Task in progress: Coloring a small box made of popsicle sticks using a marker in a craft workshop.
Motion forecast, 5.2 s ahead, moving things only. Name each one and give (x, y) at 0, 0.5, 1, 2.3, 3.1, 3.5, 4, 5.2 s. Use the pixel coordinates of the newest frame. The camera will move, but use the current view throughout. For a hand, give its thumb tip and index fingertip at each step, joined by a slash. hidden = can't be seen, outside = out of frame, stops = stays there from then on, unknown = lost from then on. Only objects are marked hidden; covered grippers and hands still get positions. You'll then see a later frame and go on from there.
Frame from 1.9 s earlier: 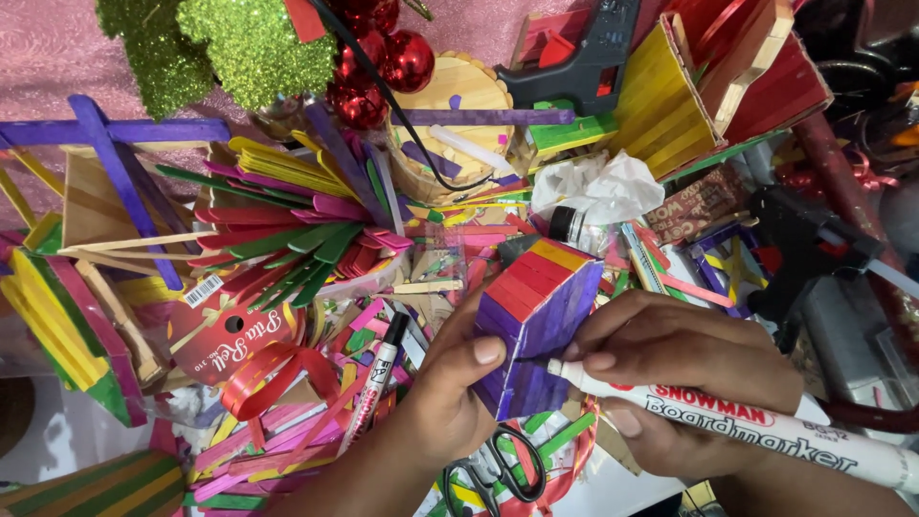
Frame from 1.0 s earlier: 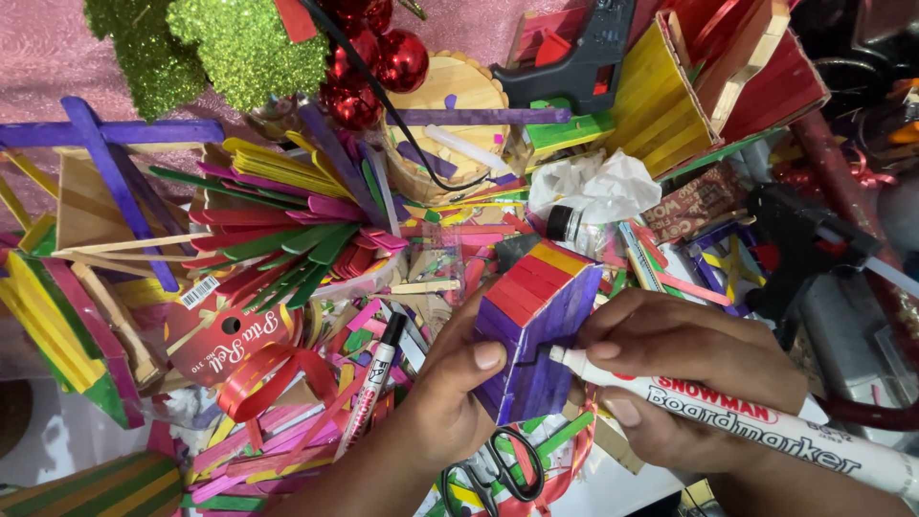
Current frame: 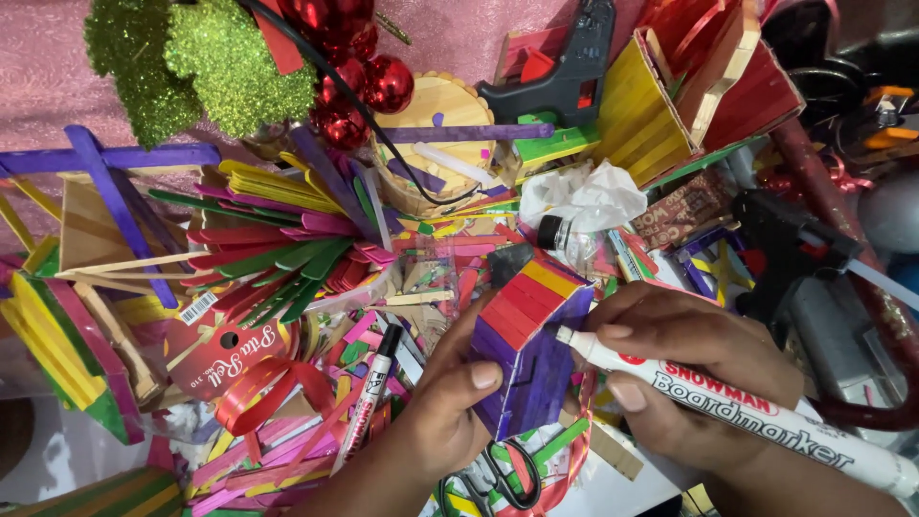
white Snowman board marker: (737, 406) (731, 408) (726, 412) (703, 422) (720, 424) (722, 425) (735, 415) (733, 420)
right hand: (613, 385)/(609, 332) (608, 399)/(600, 344) (595, 405)/(591, 359) (582, 420)/(576, 368) (592, 414)/(580, 359) (598, 409)/(591, 356) (616, 392)/(614, 342) (611, 403)/(597, 357)

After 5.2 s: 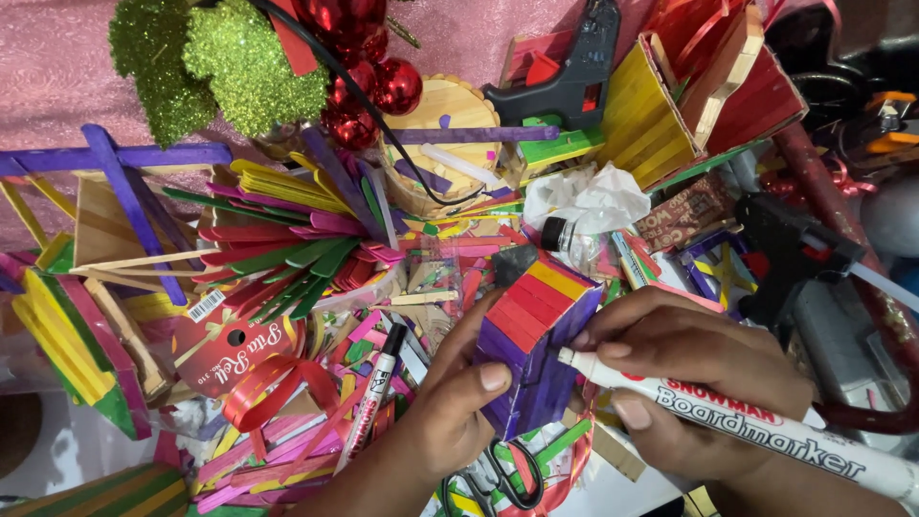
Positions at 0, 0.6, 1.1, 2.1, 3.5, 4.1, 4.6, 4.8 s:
white Snowman board marker: (737, 418) (731, 418) (719, 429) (721, 431) (721, 422) (722, 424) (724, 423) (730, 418)
left hand: (508, 369)/(548, 297) (499, 366)/(540, 297) (491, 362)/(531, 302) (492, 361)/(536, 298) (504, 360)/(528, 288) (499, 361)/(525, 295) (496, 361)/(527, 295) (501, 362)/(544, 306)
right hand: (615, 401)/(602, 355) (605, 408)/(591, 361) (594, 429)/(585, 380) (588, 424)/(581, 376) (595, 420)/(586, 369) (593, 423)/(586, 374) (585, 419)/(587, 376) (603, 404)/(592, 358)

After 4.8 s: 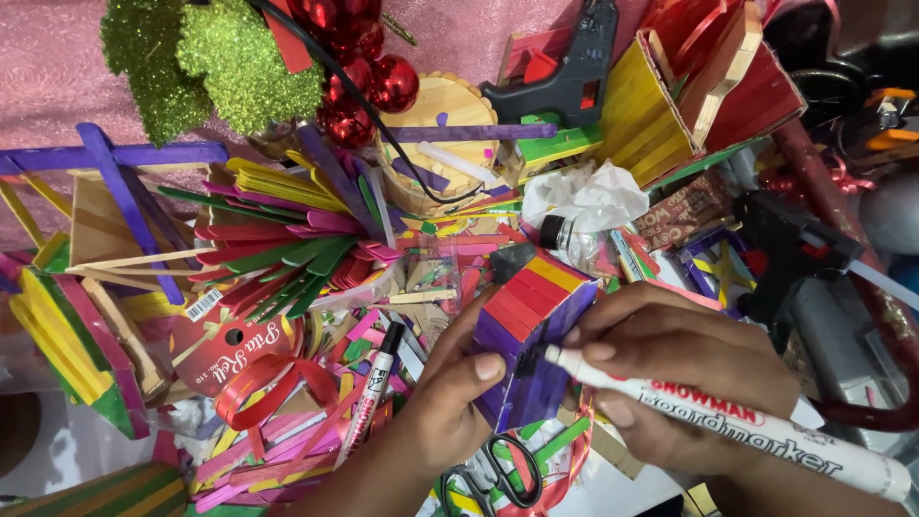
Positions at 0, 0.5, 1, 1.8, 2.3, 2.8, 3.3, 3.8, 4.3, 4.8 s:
white Snowman board marker: (727, 416) (731, 415) (736, 416) (730, 421) (729, 422) (732, 421) (732, 424) (740, 420) (728, 432) (714, 436)
right hand: (600, 403)/(589, 357) (608, 399)/(602, 350) (611, 397)/(605, 349) (598, 405)/(587, 356) (597, 413)/(587, 358) (608, 409)/(597, 359) (605, 416)/(590, 367) (612, 402)/(609, 354) (595, 426)/(589, 379) (588, 433)/(578, 382)

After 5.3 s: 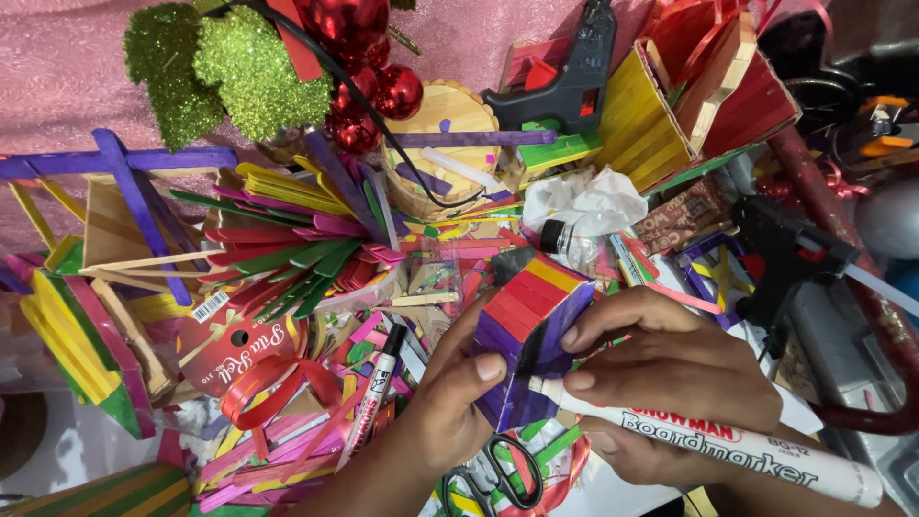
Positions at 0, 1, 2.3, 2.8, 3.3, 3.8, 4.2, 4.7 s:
purple popsicle-stick box with red and yellow end: (530, 340) (532, 340) (535, 341) (533, 342) (535, 341) (509, 313) (554, 322) (575, 314)
white Snowman board marker: (704, 434) (708, 429) (730, 414) (747, 413) (768, 397) (665, 357) (715, 328) (736, 311)
left hand: (499, 359)/(538, 299) (501, 359)/(534, 293) (505, 364)/(538, 300) (507, 366)/(551, 304) (516, 373)/(536, 279) (536, 372)/(484, 252) (517, 361)/(497, 293) (514, 376)/(494, 292)
right hand: (585, 439)/(574, 385) (593, 434)/(579, 376) (614, 391)/(608, 345) (627, 386)/(625, 339) (700, 389)/(701, 323) (563, 390)/(619, 306) (634, 354)/(659, 245) (660, 331)/(673, 226)

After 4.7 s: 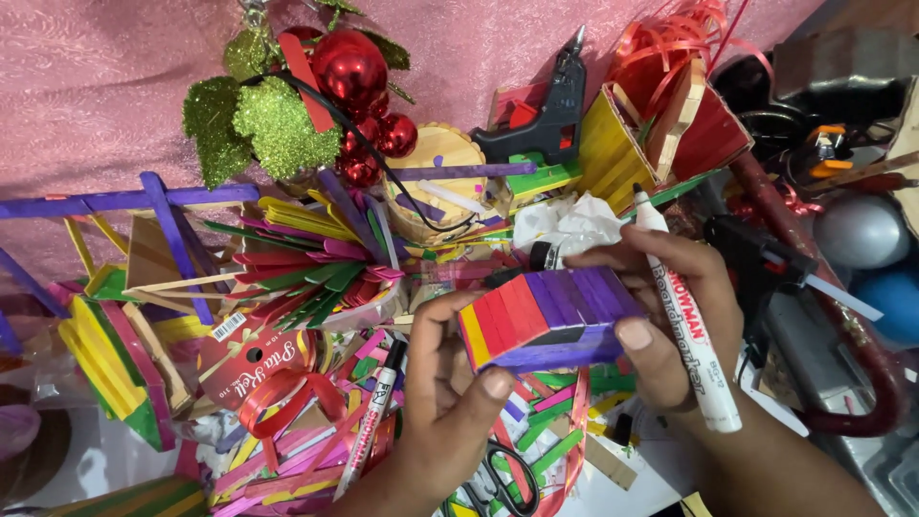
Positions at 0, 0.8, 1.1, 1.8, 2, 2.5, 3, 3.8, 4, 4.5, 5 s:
purple popsicle-stick box with red and yellow end: (551, 320) (558, 340) (518, 330) (480, 446) (465, 430) (485, 444) (483, 439) (484, 471) (477, 433) (489, 429) (497, 430)
white Snowman board marker: (686, 312) (684, 309) (641, 317) (544, 381) (593, 389) (656, 461) (645, 447) (590, 446) (606, 422) (616, 414) (752, 489)
left hand: (498, 374)/(482, 305) (558, 408)/(499, 349) (503, 385)/(453, 305) (447, 389)/(479, 336) (407, 379)/(456, 323) (451, 385)/(500, 360) (439, 412)/(488, 354) (476, 413)/(498, 368) (379, 421)/(471, 350) (516, 481)/(487, 392) (522, 470)/(490, 403)
right hand: (622, 330)/(633, 241) (635, 323)/(634, 237) (584, 327)/(600, 252) (485, 419)/(478, 339) (547, 384)/(531, 318) (574, 474)/(548, 443) (564, 456)/(550, 414) (522, 501)/(504, 427) (526, 465)/(538, 390) (542, 464)/(553, 388) (663, 471)/(632, 431)

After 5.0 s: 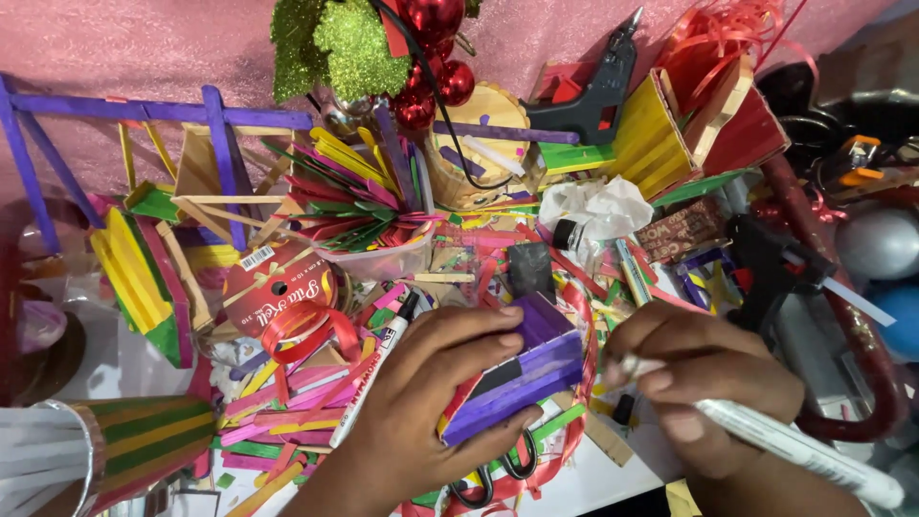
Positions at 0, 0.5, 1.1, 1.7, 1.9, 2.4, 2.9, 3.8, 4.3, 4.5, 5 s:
purple popsicle-stick box with red and yellow end: (517, 371) (517, 362) (521, 355) (521, 349) (519, 347) (515, 350) (522, 330) (537, 334) (519, 335) (521, 345) (521, 345)
white Snowman board marker: (761, 438) (728, 416) (708, 411) (655, 446) (644, 442) (718, 413) (642, 360) (678, 393) (671, 398) (735, 414) (611, 369)
black marker cap: (623, 409) (623, 409) (623, 409) (623, 409) (623, 409) (623, 409) (623, 409) (623, 409) (643, 413) (654, 415) (529, 379)
left hand: (535, 413)/(516, 342) (545, 409)/(520, 336) (537, 397)/(519, 331) (526, 390)/(522, 318) (526, 389)/(522, 316) (539, 396)/(513, 321) (523, 380)/(498, 303) (505, 366)/(506, 302) (530, 380)/(499, 305) (561, 422)/(553, 372) (542, 401)/(549, 406)
right hand: (676, 418)/(647, 384) (610, 402)/(608, 354) (641, 388)/(640, 371) (551, 440)/(552, 390) (540, 433)/(539, 386) (637, 409)/(629, 361) (555, 387)/(599, 300) (628, 409)/(616, 351) (643, 388)/(630, 365) (656, 396)/(677, 354) (548, 358)/(553, 309)

